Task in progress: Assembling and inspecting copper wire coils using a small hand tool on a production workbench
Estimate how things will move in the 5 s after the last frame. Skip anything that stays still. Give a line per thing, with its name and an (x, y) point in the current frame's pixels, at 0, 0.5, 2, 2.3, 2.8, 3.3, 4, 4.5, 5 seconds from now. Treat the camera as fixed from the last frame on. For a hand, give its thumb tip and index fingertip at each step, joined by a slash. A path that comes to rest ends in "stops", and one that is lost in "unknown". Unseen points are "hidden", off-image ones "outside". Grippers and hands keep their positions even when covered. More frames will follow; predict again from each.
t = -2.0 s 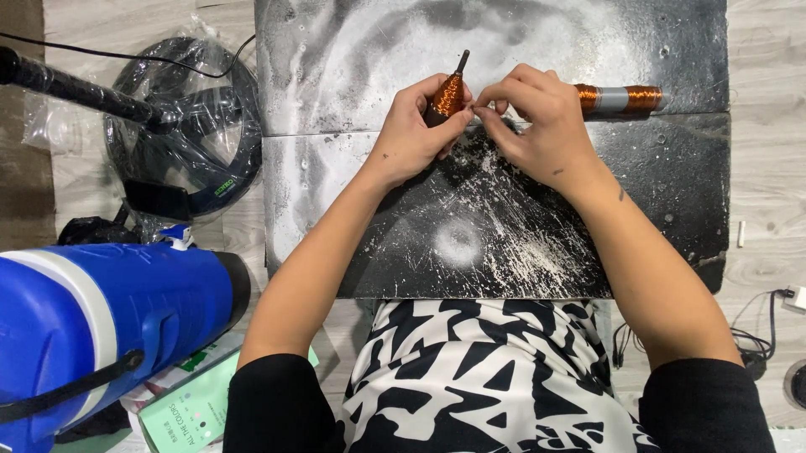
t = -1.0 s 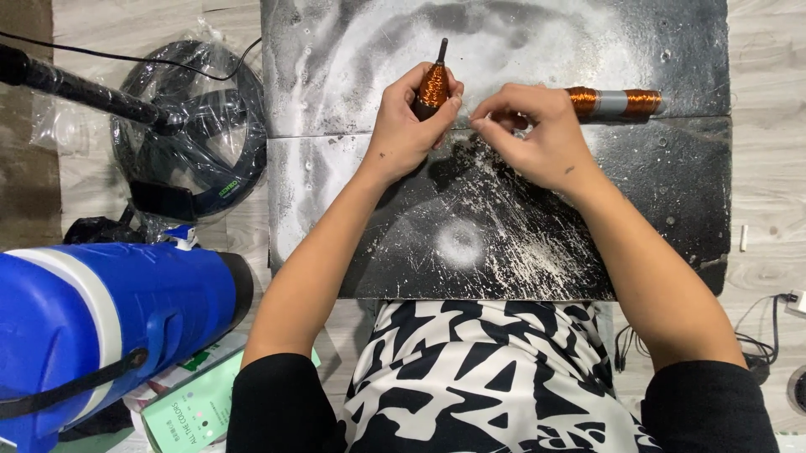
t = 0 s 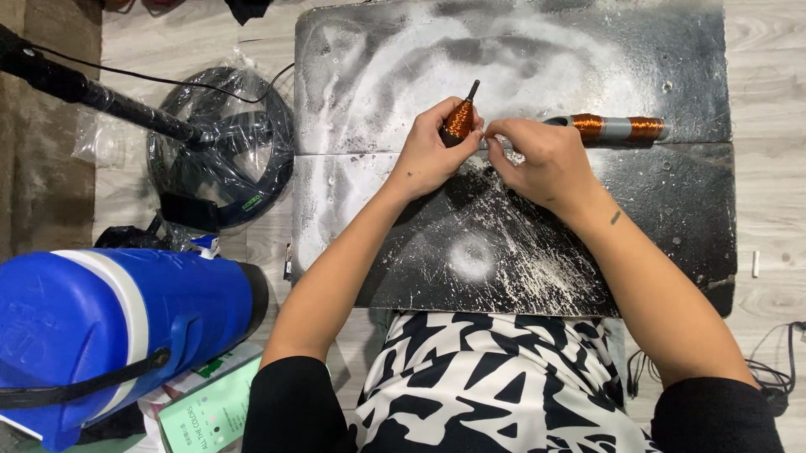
dark tapered core wound with copper wire: (457, 125) (451, 125) (444, 117) (451, 123) (449, 122) (447, 119) (443, 117) (440, 120) (451, 123)
left hand: (477, 132)/(477, 124) (479, 134)/(475, 127) (475, 126)/(458, 121) (478, 135)/(466, 129) (475, 141)/(466, 128) (474, 139)/(465, 123) (478, 133)/(461, 123) (455, 109)/(462, 110) (471, 131)/(475, 127)
right hand: (491, 139)/(484, 135) (490, 138)/(486, 132) (498, 139)/(496, 134) (485, 146)/(488, 141) (495, 141)/(485, 135) (500, 138)/(485, 134) (511, 137)/(495, 129) (509, 132)/(505, 124) (488, 143)/(481, 140)

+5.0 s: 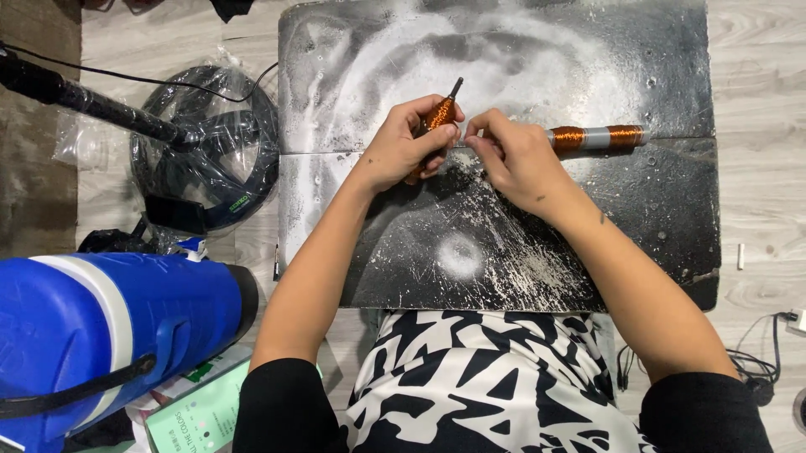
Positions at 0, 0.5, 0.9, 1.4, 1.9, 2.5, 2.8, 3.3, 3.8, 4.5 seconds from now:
dark tapered core wound with copper wire: (437, 121) (447, 147) (458, 180) (453, 130) (452, 140) (452, 136) (448, 124) (250, 37) (318, 82) (437, 160)
gray pipe spool with copper wire: (589, 138) (589, 138) (589, 138) (589, 138) (589, 138) (487, 118) (525, 138) (580, 114) (614, 104) (622, 122)
left hand: (457, 129)/(461, 124) (443, 169)/(454, 140) (456, 195)/(462, 167) (468, 133)/(466, 147) (466, 152)/(451, 141) (463, 147)/(469, 140) (469, 130)/(466, 135) (270, 30)/(272, 36) unknown
right hand: (475, 141)/(468, 138) (484, 141)/(479, 135) (482, 141)/(479, 135) (480, 150)/(485, 146) (486, 147)/(478, 137) (476, 160)/(475, 153) (505, 166)/(513, 108) (581, 132)/(583, 97) (597, 109)/(594, 56) (456, 155)/(449, 161)

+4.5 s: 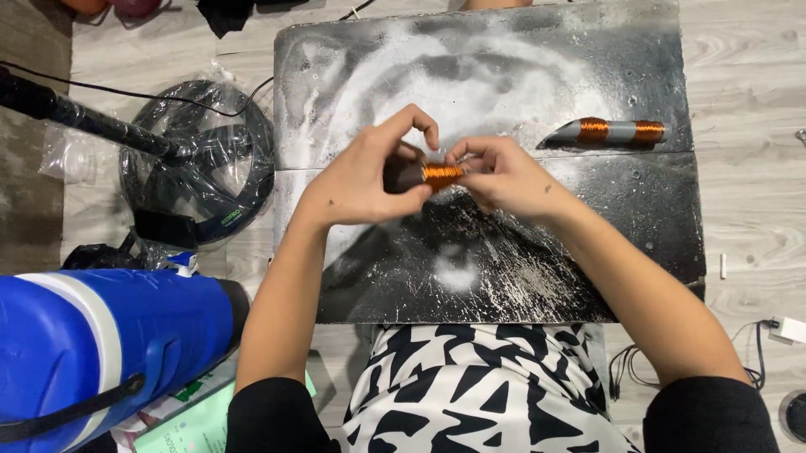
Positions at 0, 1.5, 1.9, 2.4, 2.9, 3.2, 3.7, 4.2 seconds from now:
dark tapered core wound with copper wire: (431, 175) (436, 195) (418, 156) (442, 198) (418, 134) (404, 125) (418, 147) (431, 157)
left hand: (430, 196)/(436, 154) (432, 199)/(420, 176) (415, 163)/(406, 139) (432, 201)/(428, 172) (428, 145)/(431, 143) (418, 130)/(422, 127) (437, 164)/(426, 147) (438, 153)/(455, 146)
right hand: (448, 170)/(441, 175) (447, 172)/(446, 167) (448, 178)/(440, 174) (451, 164)/(453, 169) (454, 167)/(447, 161) (464, 152)/(456, 130) (456, 154)/(456, 154) (465, 147)/(460, 146)

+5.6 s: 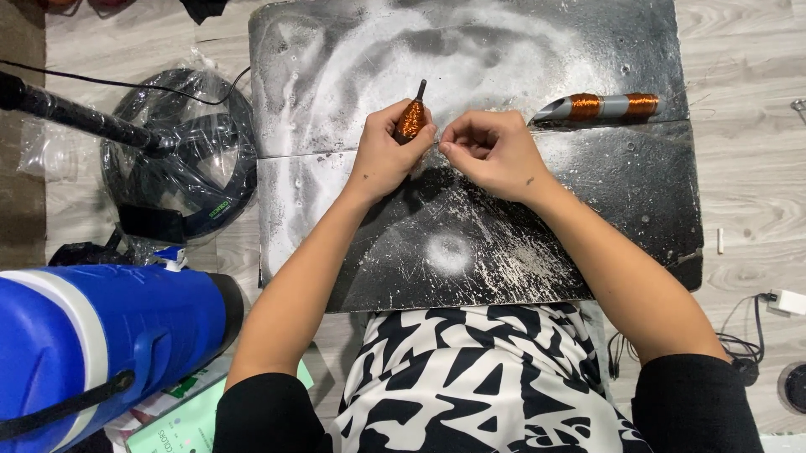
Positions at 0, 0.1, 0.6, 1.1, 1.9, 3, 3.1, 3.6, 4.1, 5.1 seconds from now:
dark tapered core wound with copper wire: (409, 122) (405, 120) (404, 125) (415, 139) (390, 124) (384, 137) (386, 139) (419, 198) (404, 148) (403, 142)
left hand: (432, 129)/(433, 132) (427, 125)/(427, 126) (429, 137)/(430, 138) (437, 157)/(437, 158) (413, 141)/(408, 146) (385, 129)/(404, 121) (385, 135)/(403, 124) (426, 202)/(430, 165) (415, 157)/(419, 130) (411, 166)/(407, 137)
right hand: (446, 146)/(442, 145) (449, 143)/(446, 141) (449, 137)/(441, 124) (442, 155)/(423, 125) (442, 160)/(426, 128) (441, 141)/(437, 146) (441, 141)/(438, 147) (440, 152)/(440, 150) (439, 161)/(436, 161) (438, 157)/(434, 158)

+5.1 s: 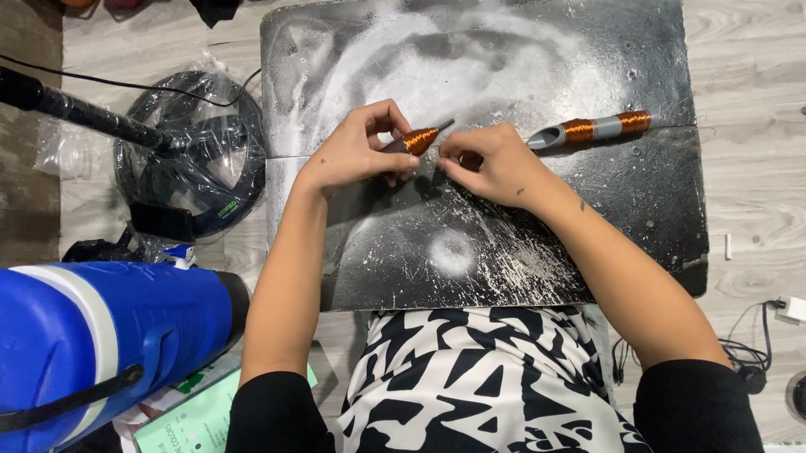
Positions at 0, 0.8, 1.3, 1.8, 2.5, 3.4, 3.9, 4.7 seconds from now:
dark tapered core wound with copper wire: (409, 145) (422, 132) (446, 198) (414, 139) (411, 136) (421, 131) (371, 94) (124, 91)
gray pipe spool with copper wire: (593, 130) (593, 130) (593, 130) (593, 130) (593, 130) (478, 116) (504, 145) (598, 101)
left hand: (417, 168)/(413, 140) (421, 149)/(424, 125) (439, 191)/(434, 173) (410, 138)/(410, 132) (413, 133)/(406, 128) (429, 139)/(424, 139) (385, 102)/(385, 112) (139, 88)/(149, 77)
right hand: (444, 159)/(439, 161) (449, 156)/(444, 154) (451, 150)/(448, 148) (448, 157)/(442, 154) (444, 163)/(437, 162) (443, 170)/(444, 165) (502, 161)/(496, 125) (592, 123)/(586, 73)

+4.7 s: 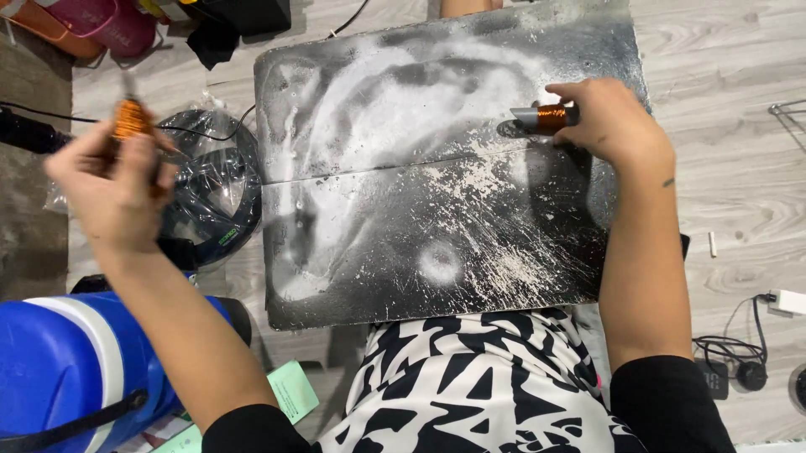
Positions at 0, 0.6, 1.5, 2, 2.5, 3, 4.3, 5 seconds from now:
dark tapered core wound with copper wire: (133, 133) (396, 128) (431, 186) (406, 163) (420, 182) (406, 160) (419, 185) (403, 146)
left hand: (146, 130)/(155, 120) (415, 137)/(415, 114) (424, 188)/(421, 156) (396, 167)/(389, 133) (413, 184)/(407, 155) (396, 166)/(392, 133) (407, 188)/(405, 156) (396, 153)/(385, 132)
right hand: (561, 137)/(551, 93) (417, 165)/(407, 145) (433, 159)/(431, 158) (430, 171)/(422, 168) (429, 169)/(423, 169) (433, 166)/(422, 162) (433, 163)/(429, 159) (431, 169)/(427, 165)

